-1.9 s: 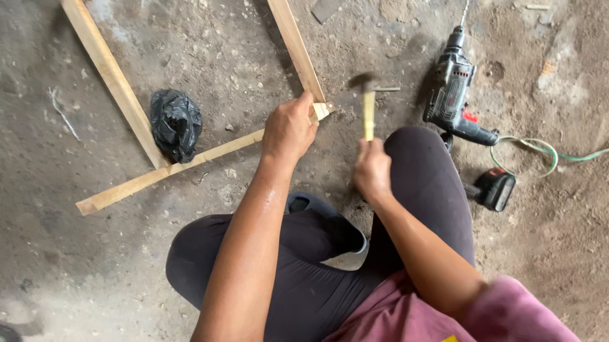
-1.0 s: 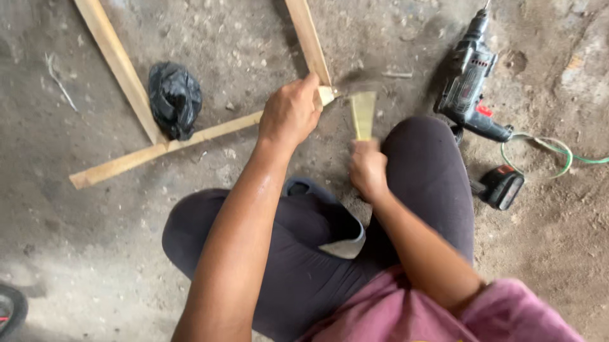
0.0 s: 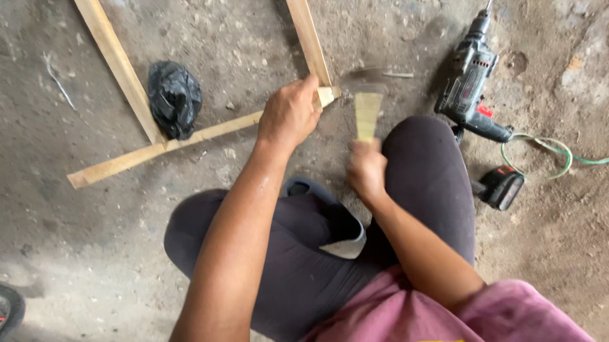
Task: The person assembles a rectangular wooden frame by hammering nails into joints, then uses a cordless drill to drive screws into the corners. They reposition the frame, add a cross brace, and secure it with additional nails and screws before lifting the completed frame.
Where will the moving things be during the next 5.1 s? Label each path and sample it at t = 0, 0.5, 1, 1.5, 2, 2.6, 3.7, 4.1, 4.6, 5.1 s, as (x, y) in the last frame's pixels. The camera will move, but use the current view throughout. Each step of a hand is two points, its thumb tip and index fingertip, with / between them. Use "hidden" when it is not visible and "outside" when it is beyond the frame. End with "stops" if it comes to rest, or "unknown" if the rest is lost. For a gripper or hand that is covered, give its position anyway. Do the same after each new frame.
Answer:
claw hammer with yellow and black handle: (366, 116) (365, 116) (377, 119) (366, 115) (357, 123) (364, 114) (359, 122) (367, 109) (357, 124) (382, 113)
right hand: (368, 136)/(369, 142) (357, 140)/(361, 147) (360, 143)/(364, 147) (359, 141)/(362, 150) (355, 139)/(359, 148) (361, 135)/(365, 140) (355, 136)/(359, 147) (357, 133)/(360, 144) (352, 140)/(357, 143) (363, 130)/(365, 138)

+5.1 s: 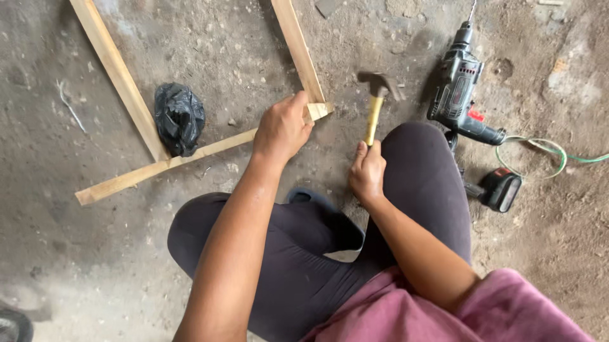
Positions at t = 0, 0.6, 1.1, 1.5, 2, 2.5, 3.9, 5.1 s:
claw hammer with yellow and black handle: (373, 123) (399, 119) (376, 109) (365, 107) (367, 105) (376, 90) (501, 120) (368, 190)
square wooden frame with four legs: (290, 30) (290, 30) (290, 30) (290, 30) outside outside outside (312, 62)
left hand: (310, 119)/(304, 104) (265, 119)/(242, 100) (314, 115)/(303, 96) (321, 122)/(317, 106) (312, 112)/(306, 103) (259, 136)/(249, 122) (329, 120)/(325, 103) (317, 147)/(313, 140)
right hand: (356, 141)/(359, 148) (383, 130)/(380, 145) (365, 128)/(373, 139) (354, 128)/(364, 137) (356, 124)/(366, 133) (370, 109)/(364, 116) (488, 155)/(485, 149) (366, 202)/(374, 202)

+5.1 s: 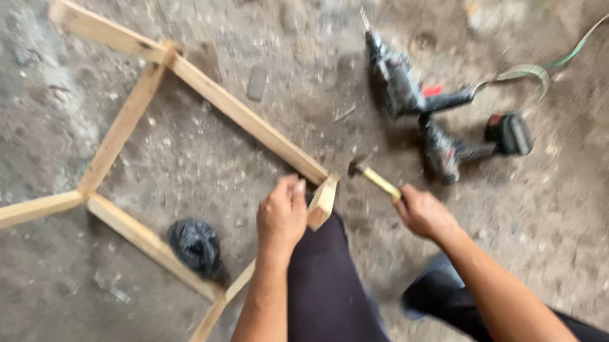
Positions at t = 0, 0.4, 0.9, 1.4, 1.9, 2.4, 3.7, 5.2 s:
claw hammer with yellow and black handle: (383, 184) (375, 171) (353, 190) (375, 178) (355, 196) (372, 186) (382, 172) (410, 165)
left hand: (304, 176)/(301, 173) (316, 175)/(319, 173) (305, 182)/(310, 179) (306, 182)/(308, 180) (306, 183)/(305, 184) (304, 183)/(302, 184) (303, 193)/(306, 191) (301, 201)/(304, 197)
right hand: (389, 197)/(397, 192) (377, 192)/(383, 192) (364, 203)/(369, 207) (371, 199)/(377, 204) (367, 207)/(372, 209) (369, 208)/(376, 211) (383, 199)/(386, 199) (393, 187)/(390, 196)

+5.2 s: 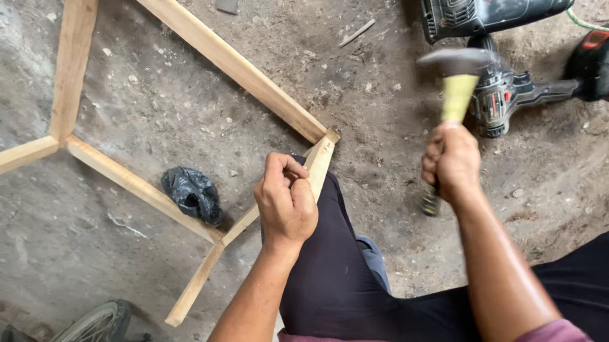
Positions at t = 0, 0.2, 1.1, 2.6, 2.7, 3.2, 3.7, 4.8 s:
claw hammer with yellow and black handle: (451, 114) (371, 168) (366, 169) (414, 127) stops
left hand: (293, 177)/(297, 171) (293, 176)/(298, 172) (293, 178)/(294, 173) (311, 186)/(294, 177) (321, 204)/(293, 183) (319, 199)/(296, 185) (317, 210)/(295, 187) (313, 205)/(295, 191)
right hand: (422, 140)/(417, 152) (383, 176)/(385, 191) (386, 162)/(384, 175) (325, 145)/(316, 135) (328, 143)/(316, 135) (328, 144)/(319, 136) (330, 165)/(323, 147) (315, 152)/(322, 141)

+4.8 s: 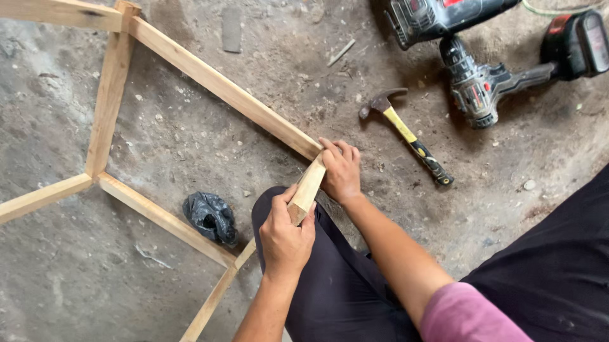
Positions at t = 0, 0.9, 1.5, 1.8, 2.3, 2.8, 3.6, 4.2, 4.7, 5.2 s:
left hand: (312, 203)/(293, 189) (243, 242)/(219, 228) (216, 278)/(183, 283) (212, 281)/(187, 282) (221, 284)/(181, 289) unknown
right hand: (315, 161)/(320, 150) (354, 156)/(355, 132) (348, 200)/(294, 184) (331, 191)/(300, 183) (378, 205)/(343, 163) unknown

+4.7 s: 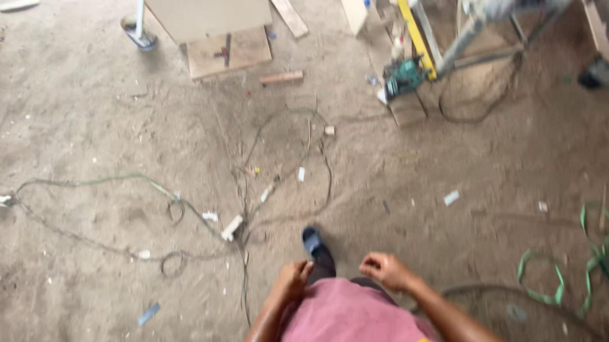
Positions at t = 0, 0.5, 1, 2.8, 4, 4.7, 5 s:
left hand: (313, 263)/(309, 267) (295, 122)/(284, 137) (277, 99)/(273, 112) unknown
right hand: (360, 270)/(363, 266) (358, 118)/(360, 118) (364, 19)/(371, 23) outside outside outside outside

